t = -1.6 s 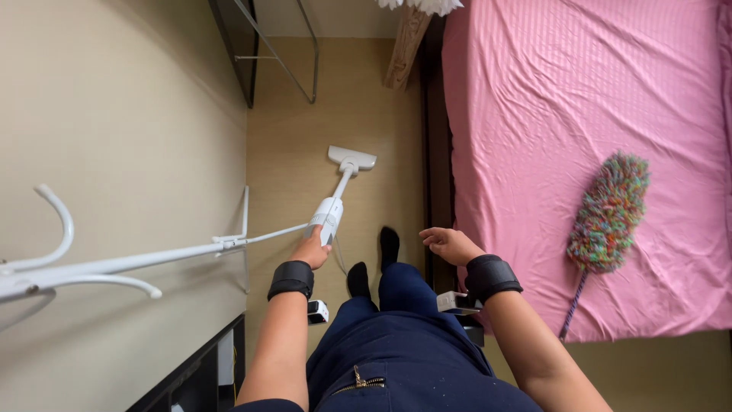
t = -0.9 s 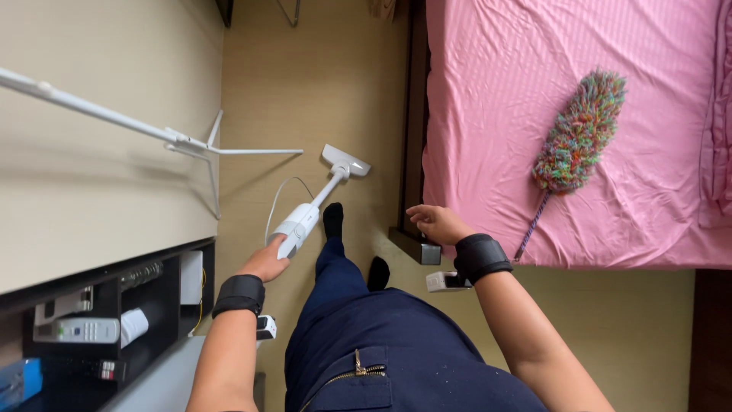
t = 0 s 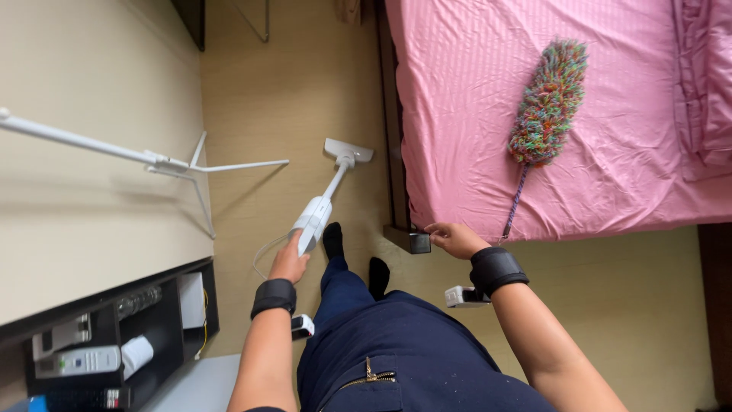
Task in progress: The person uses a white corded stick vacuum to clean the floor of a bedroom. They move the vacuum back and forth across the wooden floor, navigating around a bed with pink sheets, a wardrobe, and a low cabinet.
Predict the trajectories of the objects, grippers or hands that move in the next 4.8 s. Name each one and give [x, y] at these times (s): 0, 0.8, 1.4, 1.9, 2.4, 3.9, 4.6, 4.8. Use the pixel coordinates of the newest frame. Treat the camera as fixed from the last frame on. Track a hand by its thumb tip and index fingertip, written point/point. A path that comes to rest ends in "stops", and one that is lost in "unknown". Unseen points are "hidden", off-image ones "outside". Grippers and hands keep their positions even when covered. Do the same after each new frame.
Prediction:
white corded stick vacuum: [316, 214] [389, 121] [405, 97] [359, 153] [357, 157] [331, 271] [351, 379] [365, 399]
left hand: [307, 256]/[300, 229] [387, 162]/[396, 143] [404, 138]/[415, 123] [362, 201]/[366, 181] [367, 198]/[378, 181] [345, 307]/[342, 293] outside/[360, 400] outside
right hand: [431, 238]/[427, 230] [464, 196]/[456, 190] [482, 167]/[473, 162] [464, 168]/[457, 163] [493, 179]/[486, 174] [426, 238]/[408, 220] [412, 405]/[377, 377] outside

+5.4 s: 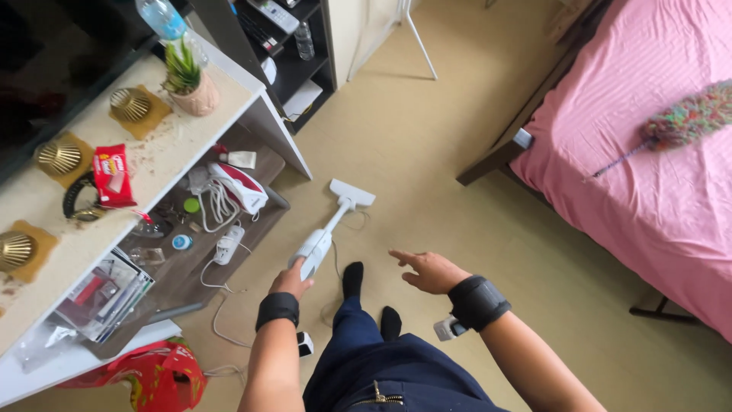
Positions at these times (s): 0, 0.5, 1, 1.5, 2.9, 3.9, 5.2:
white corded stick vacuum: [316, 245] [335, 253] [273, 313] [218, 345] [231, 333] [304, 303] [328, 304]
left hand: [312, 282]/[302, 260] [337, 284]/[328, 263] [252, 352]/[250, 327] [181, 393]/[188, 361] [185, 381]/[191, 358] [279, 344]/[281, 318] [293, 343]/[293, 327]
right hand: [406, 278]/[392, 245] [409, 305]/[393, 262] [332, 322]/[310, 277] [263, 330]/[238, 280] [331, 323]/[319, 281] [388, 390]/[385, 363] [473, 408]/[470, 388]

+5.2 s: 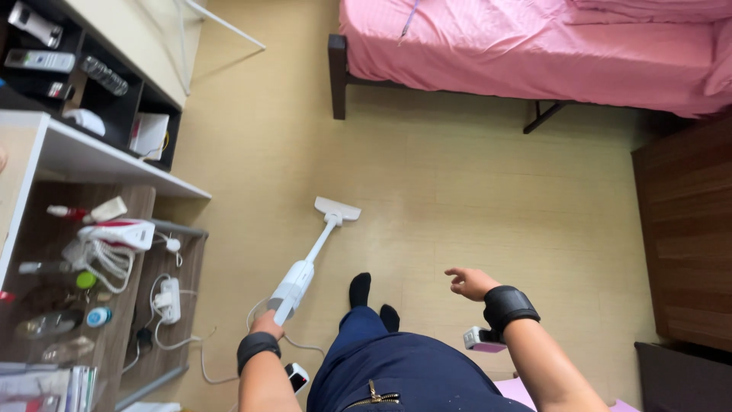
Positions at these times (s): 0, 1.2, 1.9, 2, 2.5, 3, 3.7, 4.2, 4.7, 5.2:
white corded stick vacuum: [296, 280] [338, 328] [376, 252] [387, 235] [462, 197] [496, 225] [488, 248] [489, 266] [442, 244] [373, 241]
left hand: [282, 329]/[277, 317] [328, 398]/[319, 382] [362, 296]/[354, 284] [374, 274]/[366, 263] [470, 241]/[469, 232] [516, 259]/[505, 246] [460, 303]/[461, 291] [360, 349]/[362, 341] [357, 353]/[356, 346] [326, 325]/[327, 322]
right hand: [453, 287]/[446, 271] [494, 265]/[480, 245] [524, 261]/[510, 236] [527, 260]/[514, 237] [519, 243]/[509, 226] [512, 267]/[506, 232] [528, 295]/[515, 259] [552, 309]/[518, 277] [501, 273]/[469, 249] [425, 264]/[394, 245]

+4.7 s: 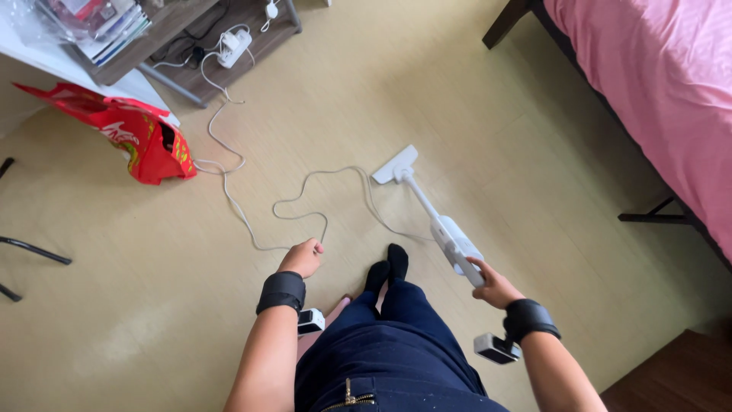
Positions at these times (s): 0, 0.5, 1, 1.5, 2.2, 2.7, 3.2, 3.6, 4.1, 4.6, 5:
white corded stick vacuum: [450, 236] [401, 185] [333, 111] [284, 50] [290, 89] [284, 119] [250, 99] [228, 84] [259, 112] [245, 129] [273, 137]
left hand: [315, 256]/[318, 251] [312, 214]/[313, 212] [246, 162]/[248, 160] [213, 134]/[217, 133] [204, 140]/[208, 139] [214, 173]/[215, 172] [195, 168]/[197, 166] [173, 171]/[177, 168] [176, 166]/[178, 166] [184, 159]/[186, 159] [207, 169]/[209, 168]
right hand: [476, 295]/[467, 258] [426, 237]/[414, 203] [361, 159]/[348, 128] [309, 100]/[301, 68] [320, 138]/[308, 108] [322, 162]/[302, 137] [287, 144]/[266, 119] [258, 136]/[241, 105] [295, 163]/[275, 135] [269, 177]/[259, 145] [300, 186]/[292, 155]

